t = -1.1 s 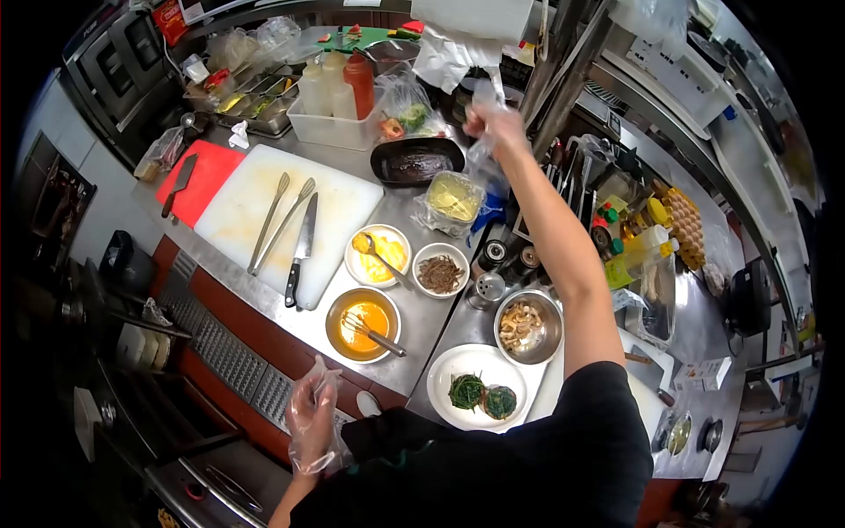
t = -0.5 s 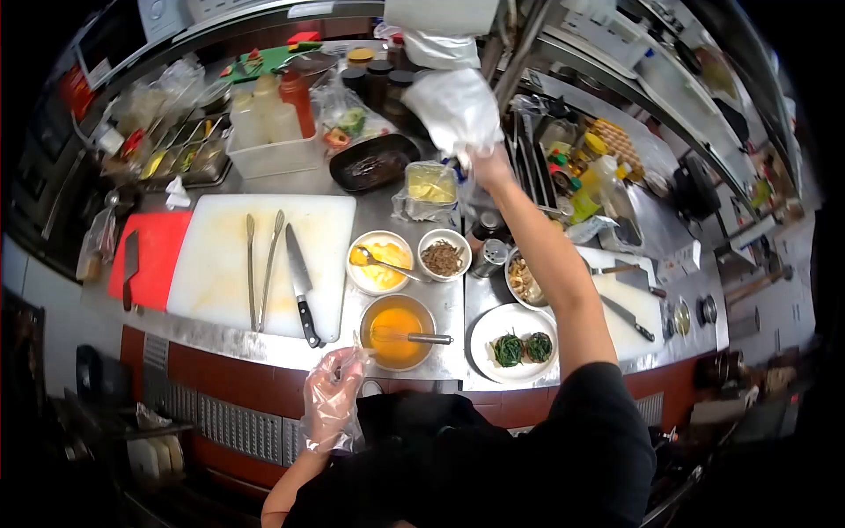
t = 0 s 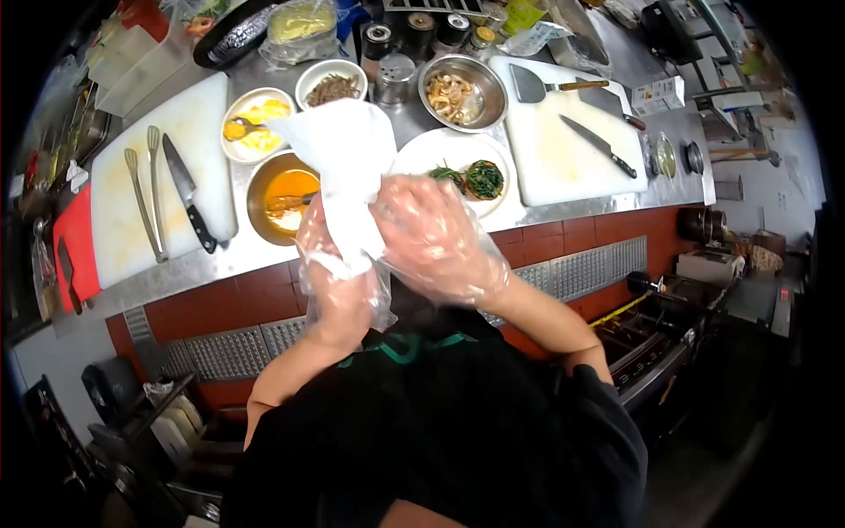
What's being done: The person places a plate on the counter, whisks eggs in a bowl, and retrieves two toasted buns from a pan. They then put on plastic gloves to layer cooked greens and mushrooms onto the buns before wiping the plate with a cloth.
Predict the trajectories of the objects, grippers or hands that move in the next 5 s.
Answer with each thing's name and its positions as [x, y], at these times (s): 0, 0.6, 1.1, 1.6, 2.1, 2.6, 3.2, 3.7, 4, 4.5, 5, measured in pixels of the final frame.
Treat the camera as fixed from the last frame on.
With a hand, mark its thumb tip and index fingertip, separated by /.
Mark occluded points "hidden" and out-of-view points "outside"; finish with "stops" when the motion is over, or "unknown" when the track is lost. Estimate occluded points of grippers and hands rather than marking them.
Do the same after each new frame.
white paper towel: [342, 165] [409, 145] [406, 163] [406, 169] [403, 178] [409, 182] [411, 192] [417, 197] [419, 207] [469, 252] [468, 230]
left hand: [339, 234]/[333, 188] [403, 131]/[417, 123] [412, 157]/[403, 150] [410, 163]/[406, 160] [405, 169]/[399, 166] [405, 185]/[406, 181] [405, 196]/[405, 186] [405, 179]/[412, 186] [407, 193]/[410, 190] [454, 245]/[463, 235] [403, 240]/[404, 244]
right hand: [397, 243]/[374, 205] [546, 263]/[535, 244] [550, 268]/[543, 253] [467, 236]/[462, 236] [449, 225]/[436, 218] [456, 212]/[442, 196] [455, 214]/[441, 198] [460, 217]/[446, 201] [491, 231]/[476, 212] [509, 243]/[509, 215] [482, 224]/[485, 209]

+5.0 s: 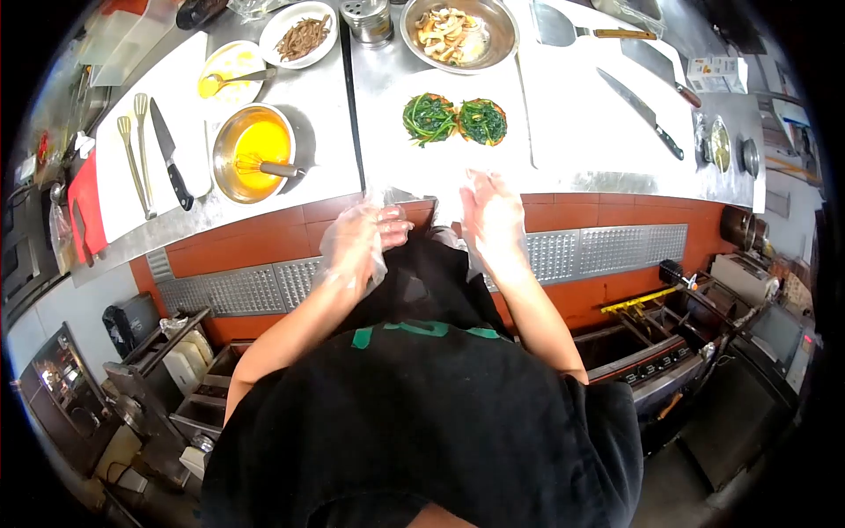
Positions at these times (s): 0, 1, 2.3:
white paper towel: [449, 193] [383, 172] [393, 223]
white plate: [450, 137] [426, 134] [433, 129]
left hand: [376, 198]/[384, 201] [382, 178]/[384, 185] [367, 218]/[370, 206]
right hand: [464, 188]/[469, 169] [389, 164]/[390, 152] [429, 90]/[424, 81]

